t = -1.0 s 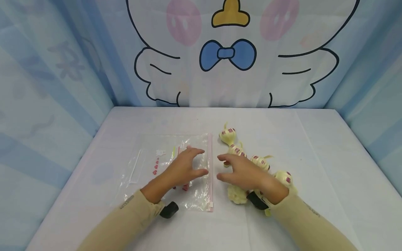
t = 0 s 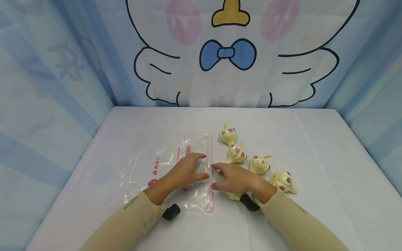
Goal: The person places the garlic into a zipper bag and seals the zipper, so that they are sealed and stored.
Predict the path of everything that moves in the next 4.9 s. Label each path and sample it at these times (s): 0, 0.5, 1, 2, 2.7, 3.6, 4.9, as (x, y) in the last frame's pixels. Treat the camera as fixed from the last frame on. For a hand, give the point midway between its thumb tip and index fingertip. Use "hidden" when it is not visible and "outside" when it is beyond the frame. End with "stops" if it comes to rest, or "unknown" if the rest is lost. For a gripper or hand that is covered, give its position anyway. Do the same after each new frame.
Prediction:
clear zipper bag with pink seal: (166, 172) (166, 172) (166, 171) (164, 169) (163, 165) (171, 157) (187, 144)
left hand: (208, 166) (210, 167) (212, 165) (202, 161) (200, 153) (202, 147) (179, 134)
right hand: (213, 175) (212, 176) (211, 176) (217, 172) (215, 152) (208, 147) (220, 141)

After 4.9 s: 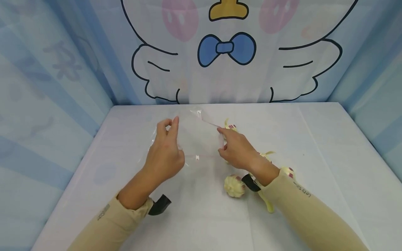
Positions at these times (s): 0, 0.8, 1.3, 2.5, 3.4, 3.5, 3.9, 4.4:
garlic bulb with purple marks: (235, 186) (235, 186) (235, 186) (235, 186) (231, 187) (230, 186) (229, 181) (228, 163)
left hand: (178, 132) (183, 134) (189, 139) stops
right hand: (220, 138) (222, 136) (218, 139) (232, 165) (233, 183) (233, 183) (230, 177) (231, 161)

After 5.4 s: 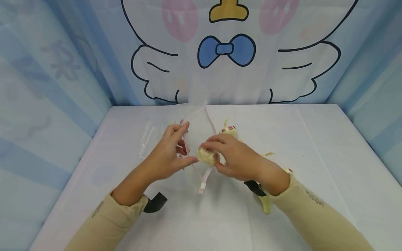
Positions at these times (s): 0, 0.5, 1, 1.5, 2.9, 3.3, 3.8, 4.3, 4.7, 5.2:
clear zipper bag with pink seal: (181, 145) (183, 145) (186, 145) (187, 146) (184, 152) (183, 152) stops
garlic bulb with purple marks: (208, 154) (204, 158) (201, 156) (190, 150) hidden hidden hidden hidden hidden hidden
right hand: (211, 154) (208, 158) (209, 154) (210, 155) (238, 148) (240, 146) (239, 147) (240, 149) (241, 149) (243, 147)

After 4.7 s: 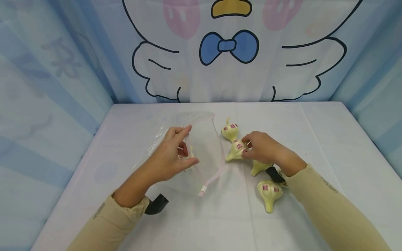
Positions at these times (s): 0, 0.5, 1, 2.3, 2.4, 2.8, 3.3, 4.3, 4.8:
clear zipper bag with pink seal: (183, 152) (183, 152) (183, 152) (183, 152) (183, 152) (184, 151) (186, 153) (186, 160) (185, 161)
garlic bulb with purple marks: (237, 150) (238, 146) (236, 143) (217, 154) (213, 154) (209, 154) (204, 155) hidden hidden
left hand: (196, 144) (196, 143) (197, 142) (197, 141) (197, 141) (199, 142) (202, 144) (207, 150) (205, 150)
right hand: (243, 148) (246, 146) (245, 142) (225, 154) (222, 155) (215, 156) (207, 159) (200, 169) (201, 164)

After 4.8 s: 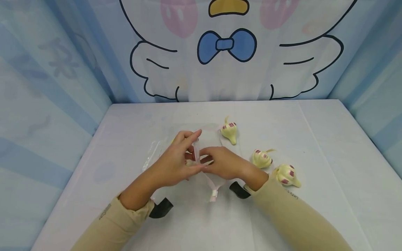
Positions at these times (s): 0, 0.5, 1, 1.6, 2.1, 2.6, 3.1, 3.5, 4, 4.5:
garlic bulb with purple marks: (269, 191) (269, 191) (269, 191) (269, 191) (269, 191) (257, 190) (254, 189) (252, 188) (249, 185) (236, 169)
left hand: (204, 149) (203, 147) (201, 145) (200, 146) (200, 147) (199, 147) stops
right hand: (200, 163) (221, 158) (245, 149) (260, 170) (265, 184) (258, 186) (252, 185) (251, 186) (247, 178) (238, 165)

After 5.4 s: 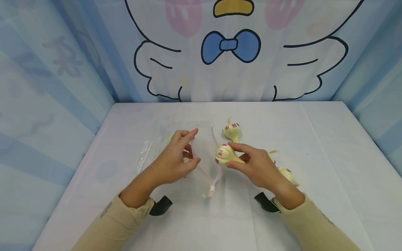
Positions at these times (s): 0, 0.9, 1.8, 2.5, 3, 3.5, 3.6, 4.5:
garlic bulb with purple marks: (226, 155) (217, 157) (202, 161) (200, 159) hidden hidden hidden hidden
right hand: (229, 155) (226, 156) (211, 159) (210, 157) (203, 162) (198, 164) (198, 165) (210, 163)

